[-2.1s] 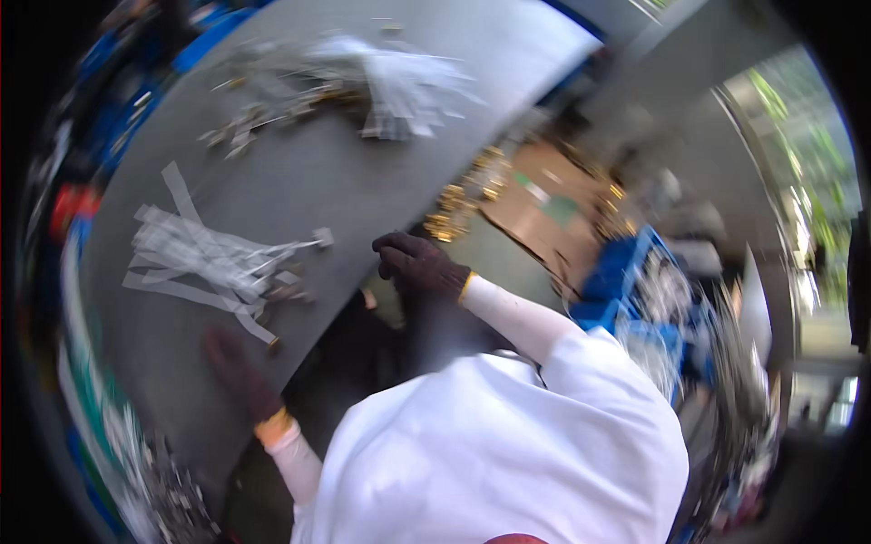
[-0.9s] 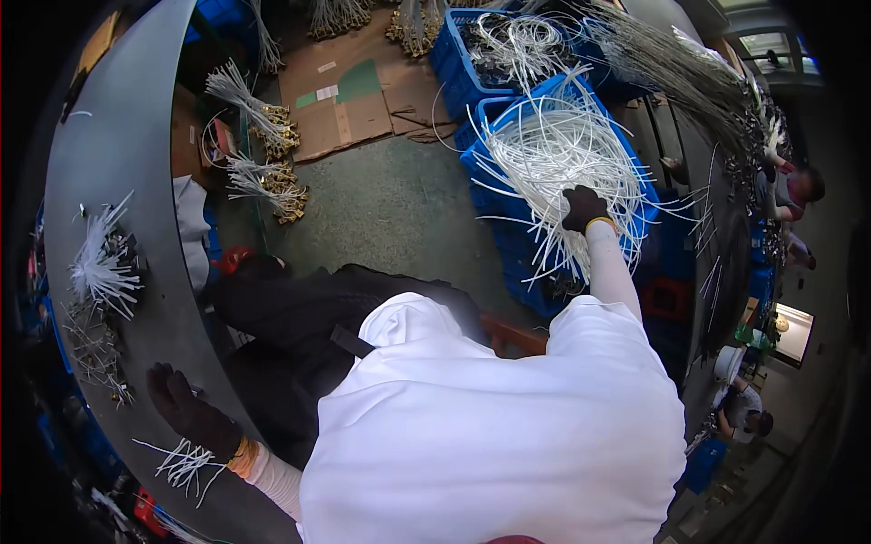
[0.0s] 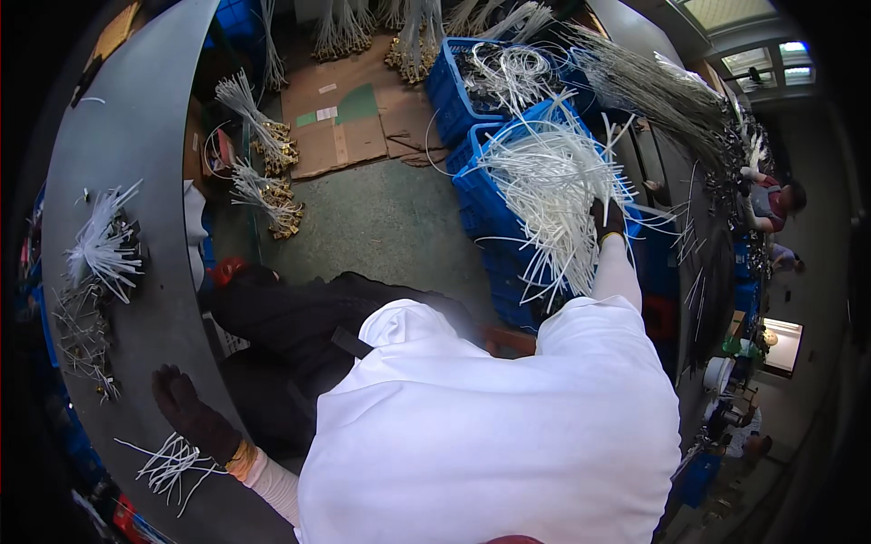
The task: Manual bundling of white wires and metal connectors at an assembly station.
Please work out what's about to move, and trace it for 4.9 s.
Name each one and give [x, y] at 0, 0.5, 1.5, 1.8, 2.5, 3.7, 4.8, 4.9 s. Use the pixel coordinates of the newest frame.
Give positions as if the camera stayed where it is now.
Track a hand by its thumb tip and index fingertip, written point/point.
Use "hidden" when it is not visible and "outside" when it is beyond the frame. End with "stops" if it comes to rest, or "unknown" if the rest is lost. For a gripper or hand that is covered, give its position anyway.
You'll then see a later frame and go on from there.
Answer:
bundle of long white sleeves: [596, 193] [678, 227] [70, 385] [108, 436] [112, 390] [94, 408] [79, 381] [104, 369]
left hand: [174, 379]/[159, 368] [170, 382]/[156, 367] [143, 506]/[130, 530] [164, 482]/[155, 480] [159, 507]/[156, 500] [80, 428]/[79, 420] [107, 409]/[98, 395] [171, 386]/[161, 386]
right hand: [593, 198]/[594, 196] [699, 223]/[687, 229] [67, 401]/[52, 371] [97, 453]/[95, 443] [66, 382]/[64, 374] [116, 368]/[93, 363] [117, 342]/[103, 335] [134, 328]/[124, 317]

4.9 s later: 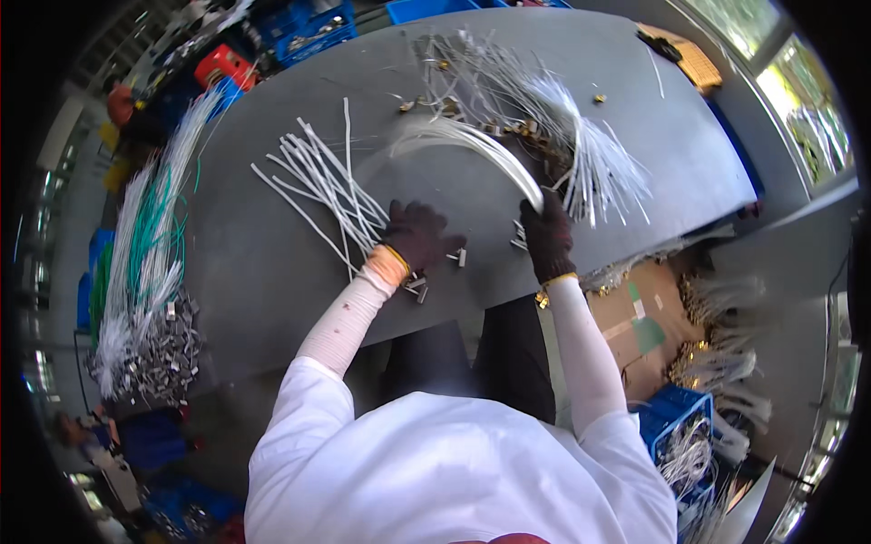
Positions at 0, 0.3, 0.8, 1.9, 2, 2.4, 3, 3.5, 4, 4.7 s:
bundle of long white sleeves: [470, 136] [415, 107] [366, 159] [362, 170] [350, 166] [363, 183] [364, 188] [356, 196] [360, 202] [289, 198]
bunch of sleeved wires with metal connectors: [347, 201] [298, 219] [273, 238] stops
left hand: [456, 235]/[450, 215] [380, 264]/[362, 254] [418, 251]/[416, 229] [419, 181]/[407, 156] [415, 172]/[405, 148] [402, 176]/[397, 151] [422, 186]/[417, 165] [432, 201]/[431, 189] [425, 211]/[427, 194] [378, 211]/[382, 191]
right hand: [523, 199]/[532, 186] [496, 205]/[499, 198] [448, 214]/[453, 202] [428, 230]/[440, 182] [432, 224]/[442, 183] [449, 221]/[455, 199] [447, 220]/[447, 200] [450, 246]/[461, 204] [494, 238]/[490, 217] [523, 194]/[532, 165]

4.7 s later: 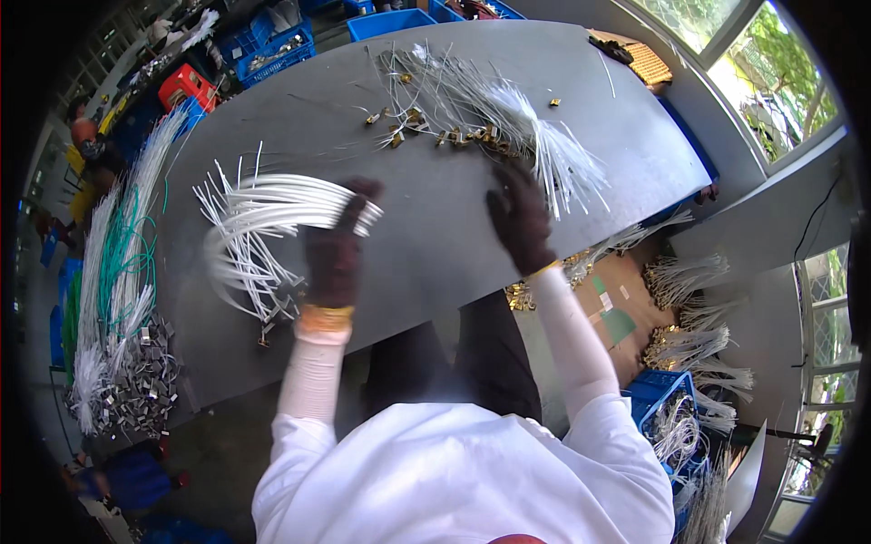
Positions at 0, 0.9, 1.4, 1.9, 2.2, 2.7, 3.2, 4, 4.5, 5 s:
bundle of long white sleeves: [279, 197] [311, 209] [321, 208] [317, 190] [277, 224] [289, 232] [288, 174] [287, 181] [314, 207] [310, 221]
tied bundle of short white tubes: [547, 147] [619, 146] [612, 153] stops
wire with metal connector: hidden hidden [524, 96] [473, 158] [401, 255] [436, 279] [445, 243] [487, 294] [411, 228] [359, 196]
left hand: [365, 209]/[367, 190] [384, 226]/[391, 226] [393, 230]/[398, 230] [438, 209]/[443, 206] [383, 229]/[391, 221] [386, 212]/[390, 209] [394, 169]/[396, 165] [370, 165]/[376, 159] [420, 229]/[431, 228] [428, 265]/[429, 252]
right hand: [493, 192]/[501, 165] [616, 156]/[628, 147] [555, 109]/[557, 103] [581, 204]/[571, 215] [474, 304]/[475, 294] [494, 337]/[489, 319] [519, 320]/[515, 310] [567, 385]/[560, 387] [519, 338]/[514, 321] [445, 263]/[440, 252]

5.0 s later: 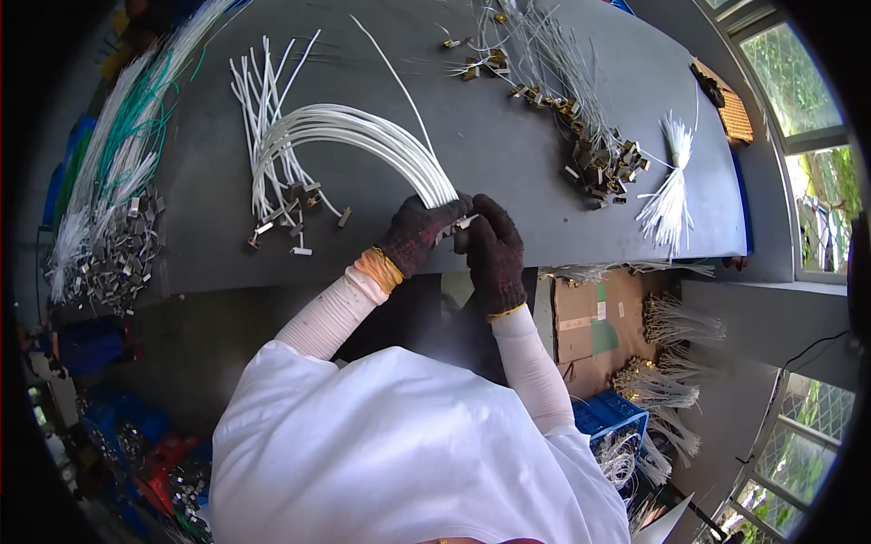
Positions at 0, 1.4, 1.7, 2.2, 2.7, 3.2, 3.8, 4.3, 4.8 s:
bundle of long white sleeves: [347, 125] [469, 148] [441, 113] [428, 110] [427, 126] [367, 145] [409, 116] [451, 148] [410, 105]
wire with metal connector: hidden [554, 339] [546, 322] [544, 326] [509, 218] [443, 136] [456, 120] stops
wire with metal connector: hidden hidden hidden hidden hidden hidden [565, 173] [551, 333] [542, 311]
left hand: [460, 216]/[466, 203] [555, 236]/[564, 227] [536, 161]/[541, 164] [528, 158]/[531, 160] [511, 218]/[520, 219] [463, 239]/[469, 228] [491, 210]/[495, 214] [554, 228]/[557, 228] [510, 142]/[517, 139]
right hand: [478, 220]/[476, 206] [537, 438]/[534, 436] [535, 436]/[533, 431] [543, 436]/[540, 432] [535, 331]/[527, 329] [478, 226]/[471, 226] [562, 223]/[567, 214] [536, 424]/[533, 425] [537, 427]/[534, 428]

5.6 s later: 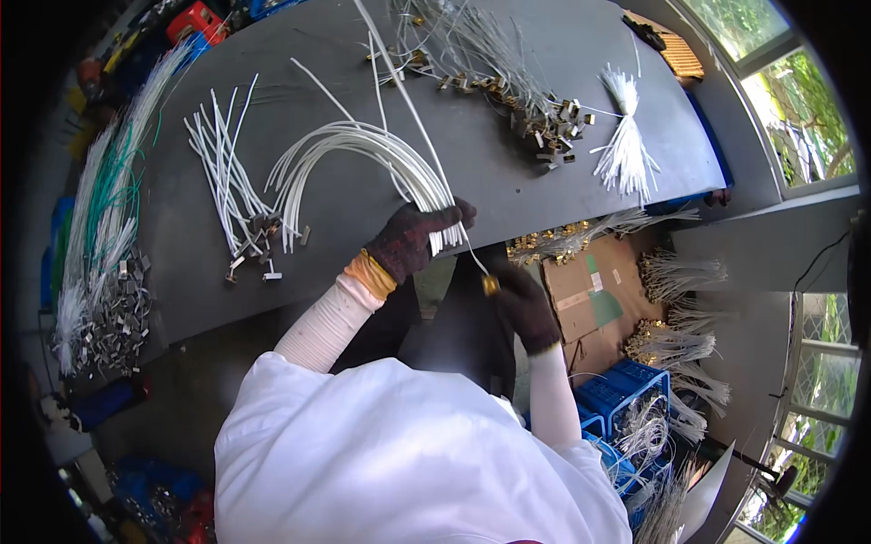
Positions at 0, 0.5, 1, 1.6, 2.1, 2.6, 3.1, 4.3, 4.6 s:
bundle of long white sleeves: [361, 140] [298, 137] [359, 124] [426, 141] [446, 130] [403, 114] [373, 99] stops
wire with metal connector: [425, 136] [348, 114] [340, 139] stops
wire with metal connector: hidden hidden hidden [552, 192] [535, 300] [541, 281] [530, 300] [528, 297] [524, 289]
left hand: [448, 216]/[468, 207] [376, 214]/[381, 191] [442, 208]/[449, 194] [522, 237]/[522, 233] [563, 222]/[559, 221] [508, 176]/[512, 167] [471, 129]/[479, 126] [476, 127]/[481, 127] [471, 136]/[477, 135]
right hand: [494, 293]/[496, 265] [429, 200]/[441, 169] [533, 147]/[536, 133] [538, 250]/[530, 244] [537, 338]/[529, 341] [540, 381]/[535, 382] [539, 410]/[535, 410] [547, 425]/[545, 415] [546, 417]/[543, 413]

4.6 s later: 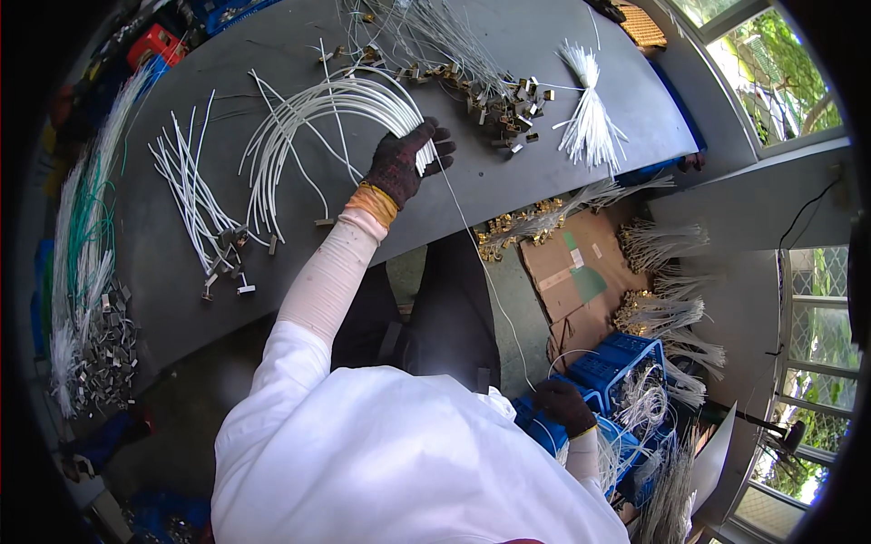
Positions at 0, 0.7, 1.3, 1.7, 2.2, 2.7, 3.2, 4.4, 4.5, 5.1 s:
bundle of long white sleeves: [324, 101] [312, 147] [308, 136] [204, 166] [353, 100] [389, 121] [341, 104] [182, 191] [182, 185] [399, 143]
wire with metal connector: [485, 272] [374, 139] [333, 115] [277, 127] stops
wire with metal connector: hidden hidden hidden hidden [510, 190] [509, 301] [497, 291] [305, 129] stops
wire with metal connector: hidden hidden hidden hidden hidden hidden hidden [500, 131] [500, 131] [509, 259]
left hand: [428, 125]/[434, 123] [401, 237]/[401, 224] [396, 219]/[418, 204] [245, 192]/[251, 186] [434, 171]/[442, 171] [483, 182]/[494, 181] [443, 140]/[452, 137] [250, 208]/[256, 194] [241, 200]/[248, 185] [510, 229]/[509, 223]
right hand: [537, 400]/[534, 397] [422, 264]/[416, 242] [421, 237]/[429, 204] [459, 162]/[468, 138] [513, 204]/[516, 198] [533, 413]/[530, 412] [542, 410]/[536, 409] [474, 158]/[479, 139] [484, 158]/[489, 140] [530, 328]/[522, 334]

